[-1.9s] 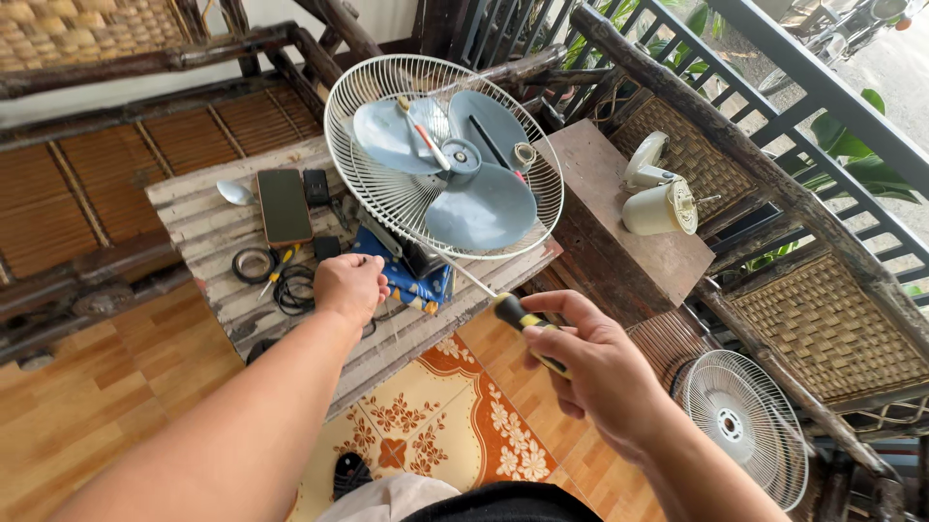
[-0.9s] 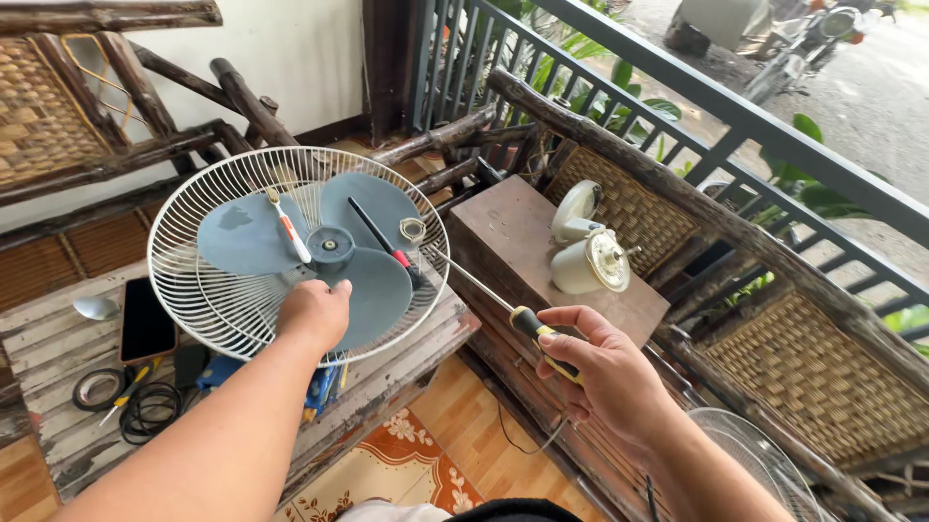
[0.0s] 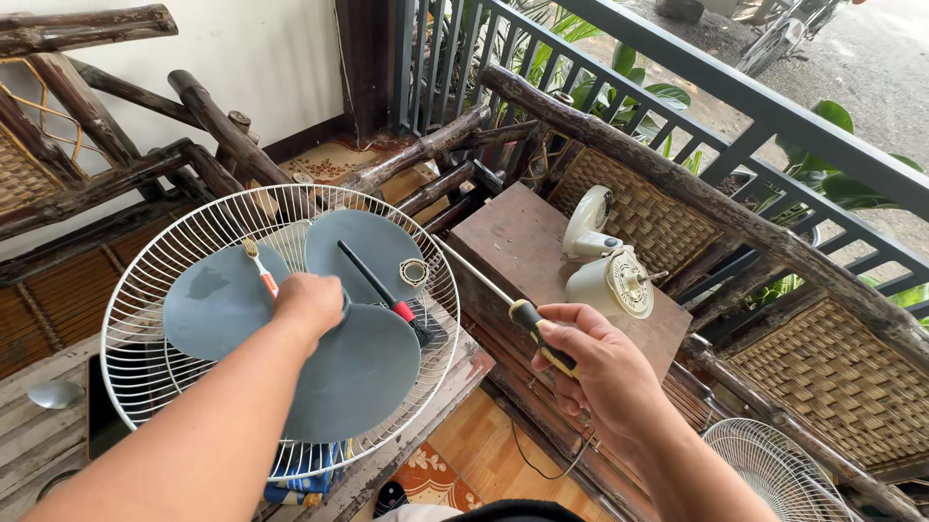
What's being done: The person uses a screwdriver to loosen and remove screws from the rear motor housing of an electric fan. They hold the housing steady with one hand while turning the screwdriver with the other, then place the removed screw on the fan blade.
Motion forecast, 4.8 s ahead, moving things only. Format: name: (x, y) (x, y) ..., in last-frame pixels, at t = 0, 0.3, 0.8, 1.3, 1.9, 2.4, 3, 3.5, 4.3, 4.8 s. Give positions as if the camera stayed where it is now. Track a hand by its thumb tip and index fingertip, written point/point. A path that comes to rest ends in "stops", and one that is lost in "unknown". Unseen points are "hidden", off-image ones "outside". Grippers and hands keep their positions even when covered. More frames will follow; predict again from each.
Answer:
yellow and black screwdriver: (520, 310) (567, 310) (754, 350) (875, 378) (828, 364) (766, 310) (755, 290) (753, 271) (749, 283) (747, 258)
left hand: (339, 290)/(336, 301) (414, 257)/(423, 258) (558, 262)/(565, 261) (645, 279)/(648, 278) (628, 284)/(627, 283) (597, 277)/(595, 279) (599, 277)/(595, 285) (601, 273)/(598, 283) (598, 287)/(602, 279) (601, 286)/(607, 281)
right hand: (550, 327)/(534, 317) (610, 331)/(590, 320) (807, 378)/(772, 359) outside/(895, 390) (873, 410)/(855, 386) (797, 344)/(784, 324) (789, 316)/(775, 304) (791, 288)/(769, 274) (788, 304)/(774, 297) (780, 276)/(757, 263)

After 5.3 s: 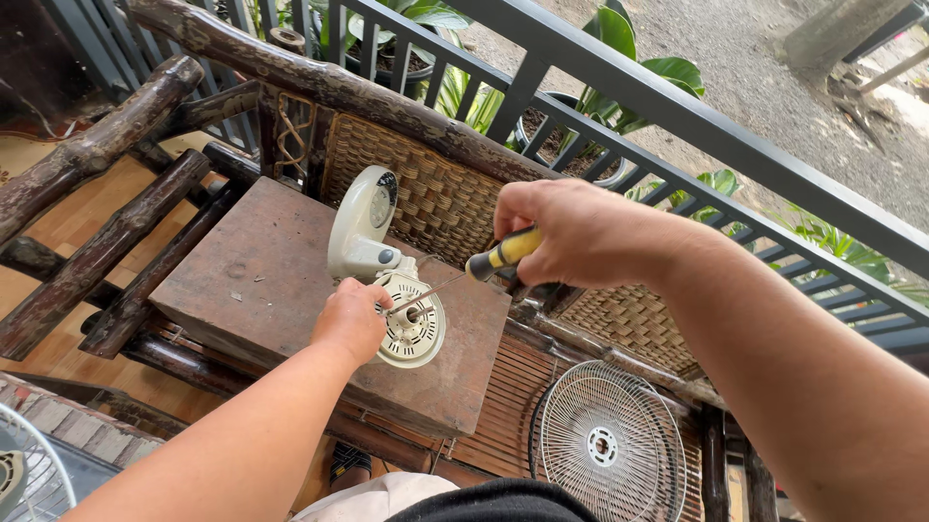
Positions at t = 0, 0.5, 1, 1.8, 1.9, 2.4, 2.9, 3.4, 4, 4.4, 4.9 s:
yellow and black screwdriver: (470, 271) (458, 263) (475, 268) (488, 267) (495, 267) (510, 278) (505, 263) (490, 264) (521, 266) (521, 268) (497, 263)
right hand: (506, 274)/(508, 245) (486, 256)/(506, 242) (515, 241)/(544, 232) (521, 249)/(539, 228) (513, 252)/(524, 221) (515, 279)/(509, 225) (523, 251)/(515, 213) (511, 245)/(518, 215) (510, 244)/(507, 200) (521, 257)/(514, 212) (514, 237)/(538, 218)

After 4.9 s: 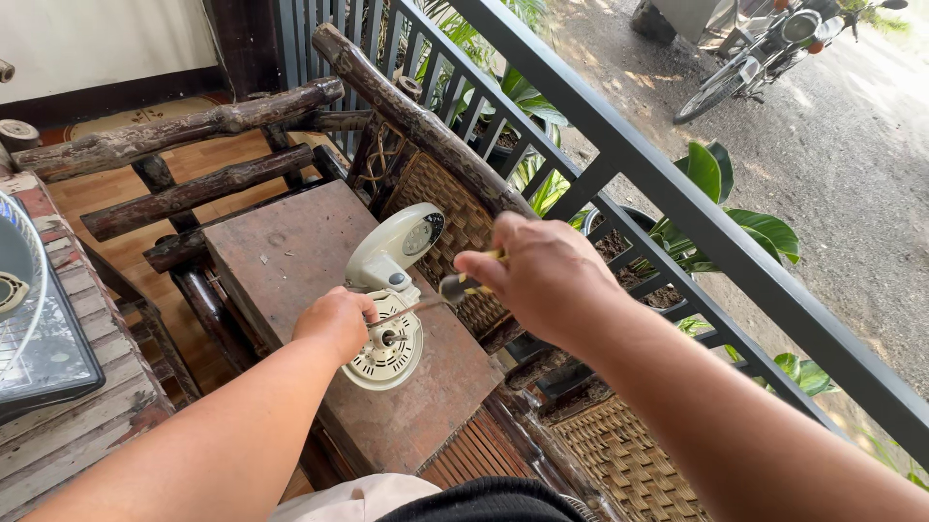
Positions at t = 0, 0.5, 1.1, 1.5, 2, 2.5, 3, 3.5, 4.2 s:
right hand: (465, 273)/(507, 273) (449, 289)/(476, 282) (454, 303)/(485, 277) (469, 312)/(488, 289) (459, 317)/(488, 296) (461, 302)/(483, 271) (454, 292)/(492, 279) (460, 315)/(478, 285) (451, 314)/(469, 292)

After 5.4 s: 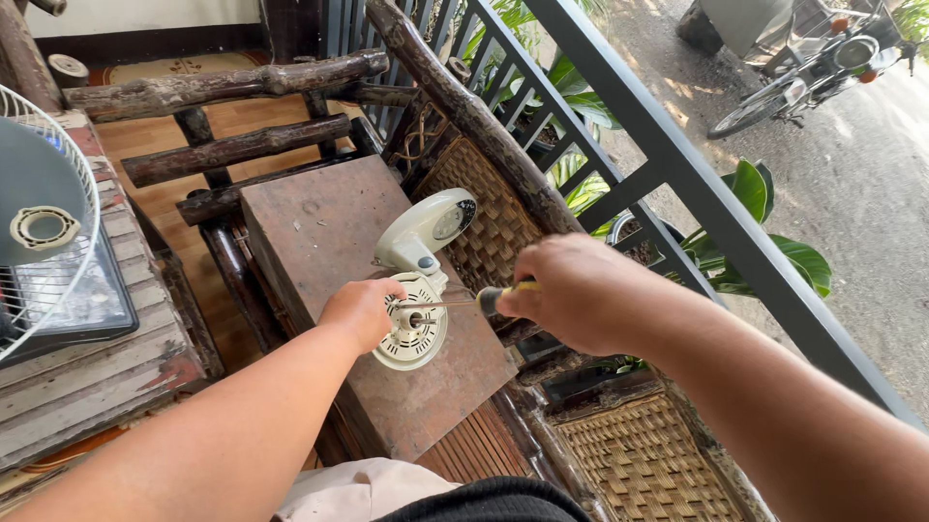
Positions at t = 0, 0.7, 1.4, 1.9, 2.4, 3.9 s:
yellow and black screwdriver: (480, 302) (472, 299) (436, 225) (181, 196) (118, 203) (578, 465)
cream fan motor housing with base: (414, 281) (412, 283) (405, 322) stops
left hand: (377, 319)/(401, 297) (377, 320)/(399, 300) (311, 282)/(319, 263) outside outside (447, 340)/(442, 334)
right hand: (496, 305)/(528, 292) (494, 325)/(518, 304) (466, 237)/(509, 259) (202, 207)/(252, 216) (136, 221)/(194, 223) (612, 518)/(618, 516)

